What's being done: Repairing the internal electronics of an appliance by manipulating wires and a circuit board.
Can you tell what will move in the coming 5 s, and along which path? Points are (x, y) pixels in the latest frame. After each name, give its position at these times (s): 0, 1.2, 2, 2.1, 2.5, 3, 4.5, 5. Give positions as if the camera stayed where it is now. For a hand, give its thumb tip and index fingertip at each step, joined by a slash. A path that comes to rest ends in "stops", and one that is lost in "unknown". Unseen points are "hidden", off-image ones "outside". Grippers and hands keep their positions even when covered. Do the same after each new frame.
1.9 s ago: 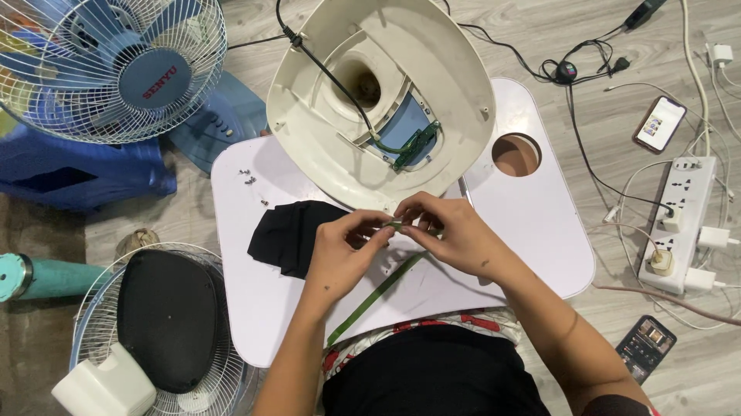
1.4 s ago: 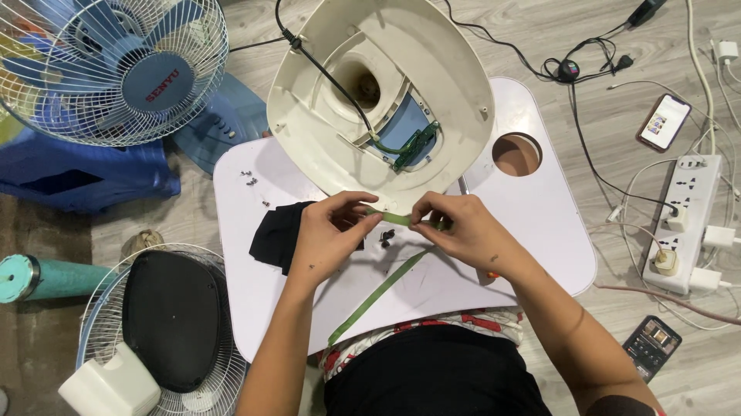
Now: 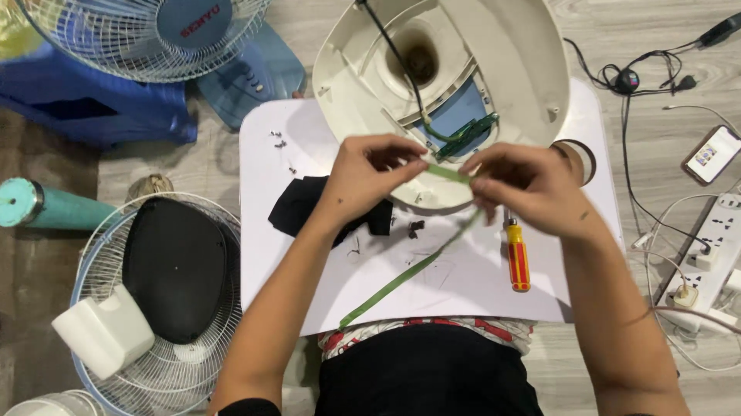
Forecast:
long green leaf-like strip: (438, 253) (458, 108) (353, 189) (336, 196) (349, 205) (310, 196) (380, 238) (388, 199)
left hand: (423, 171)/(423, 152) (367, 134)/(368, 136) (361, 97)/(373, 108) (367, 112)/(378, 128) (393, 144)/(396, 160) (254, 203)/(248, 232) (367, 251)/(375, 245) (212, 272)/(227, 272)
right hand: (475, 184)/(464, 167) (480, 127)/(474, 119) (401, 186)/(385, 170) (411, 149)/(408, 105) (415, 142)/(412, 143) (467, 129)/(466, 123) (471, 209)/(469, 209) (553, 141)/(557, 136)

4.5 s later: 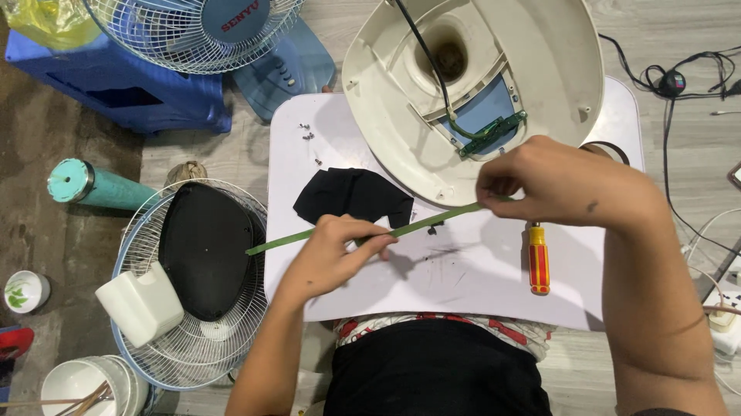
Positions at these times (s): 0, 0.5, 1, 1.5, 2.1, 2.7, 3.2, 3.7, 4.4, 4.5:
long green leaf-like strip: (403, 230) (413, 192) (400, 199) (406, 194) (401, 200) (410, 199) stops
left hand: (389, 242)/(397, 237) (240, 252)/(254, 253) (380, 201)/(376, 147) (423, 126)/(428, 127) (427, 135)/(435, 136) (436, 135)/(448, 138) (442, 131)/(443, 140) (432, 137)/(437, 146) (430, 134)/(428, 144) (428, 134)/(428, 144)
right hand: (497, 206)/(495, 206) (589, 141)/(593, 136) (424, 182)/(422, 181) (453, 120)/(448, 104) (483, 117)/(473, 117) (477, 123)/(468, 123) (480, 118)/(480, 127) (474, 120)/(479, 129) (456, 119)/(458, 127) (455, 119)/(458, 127)

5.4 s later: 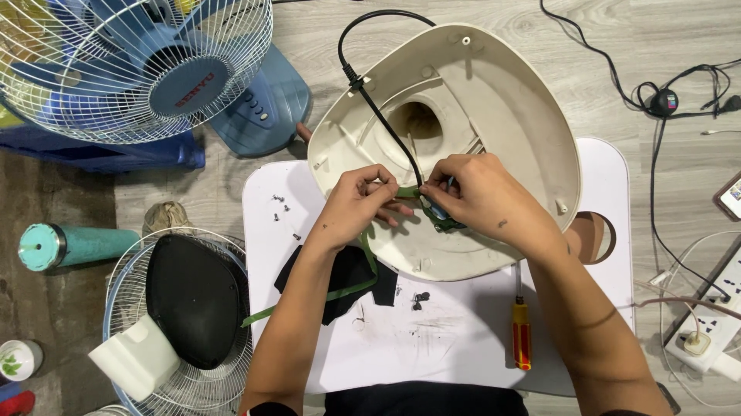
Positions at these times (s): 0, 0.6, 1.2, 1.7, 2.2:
right hand: (432, 193)/(436, 192) (429, 189)/(433, 191) (430, 191)/(431, 190) (427, 192)/(430, 188) (424, 194)/(422, 187)

